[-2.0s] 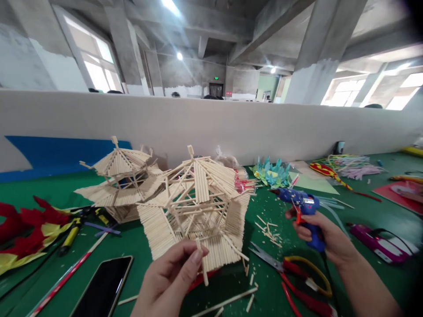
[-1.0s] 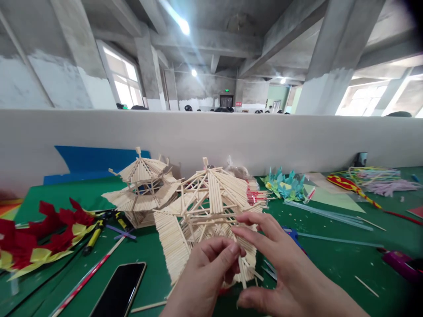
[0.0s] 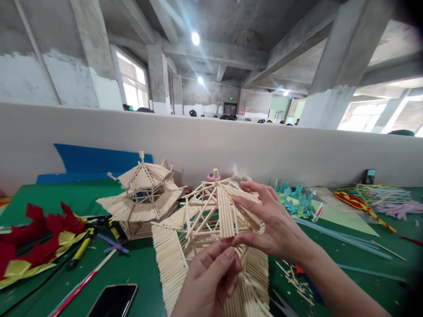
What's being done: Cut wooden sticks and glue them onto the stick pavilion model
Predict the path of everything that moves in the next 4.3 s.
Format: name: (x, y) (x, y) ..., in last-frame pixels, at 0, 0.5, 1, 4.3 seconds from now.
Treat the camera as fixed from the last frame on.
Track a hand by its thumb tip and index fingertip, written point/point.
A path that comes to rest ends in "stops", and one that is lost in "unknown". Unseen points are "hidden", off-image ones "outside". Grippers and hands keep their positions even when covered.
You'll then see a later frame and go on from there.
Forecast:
right hand: (236, 239)/(232, 199) (235, 240)/(231, 199) (234, 239)/(228, 200) (242, 214)/(229, 203)

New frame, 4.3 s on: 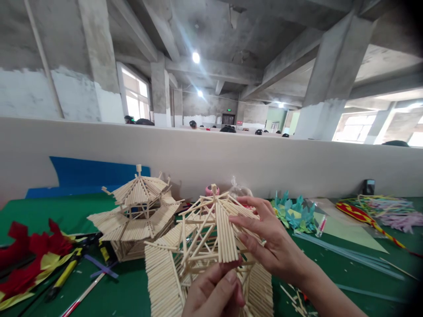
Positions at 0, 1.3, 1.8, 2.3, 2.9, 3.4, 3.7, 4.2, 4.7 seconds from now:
short wooden stick: (233, 241) (234, 240) (234, 240) (235, 240) (235, 240) (235, 240) (235, 239) (237, 231) (235, 228)
right hand: (244, 234)/(229, 222) (242, 217)/(235, 213) (232, 216)/(235, 217) (232, 215)/(235, 218) (233, 214)/(236, 217) (233, 218)/(238, 220) stops

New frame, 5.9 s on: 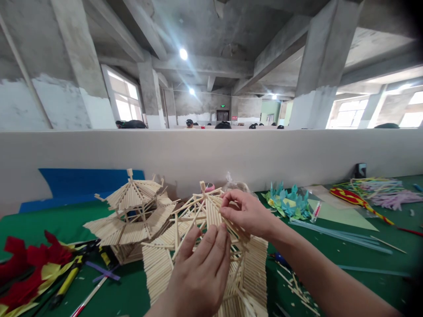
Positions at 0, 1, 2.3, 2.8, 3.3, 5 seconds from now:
short wooden stick: (221, 223) (221, 223) (228, 232) (228, 232) (228, 232) hidden
left hand: (227, 260)/(234, 241) (226, 259)/(233, 240) outside outside outside unknown
right hand: (224, 212)/(226, 212) (223, 213)/(224, 212) (331, 276)/(322, 277) outside outside (243, 250)/(235, 221)

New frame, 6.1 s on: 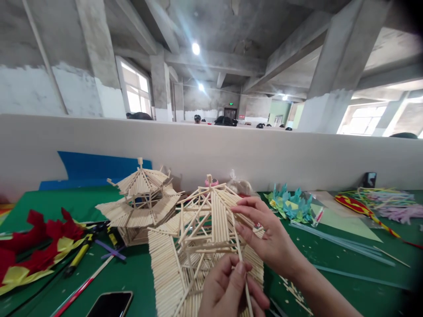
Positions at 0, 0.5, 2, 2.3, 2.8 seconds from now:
long wooden stick: (242, 265) (239, 273) (238, 282) stops
left hand: (248, 259)/(249, 273) (243, 252)/(242, 267) (239, 245)/(241, 250) (237, 245)/(241, 252) (236, 241)/(241, 248)

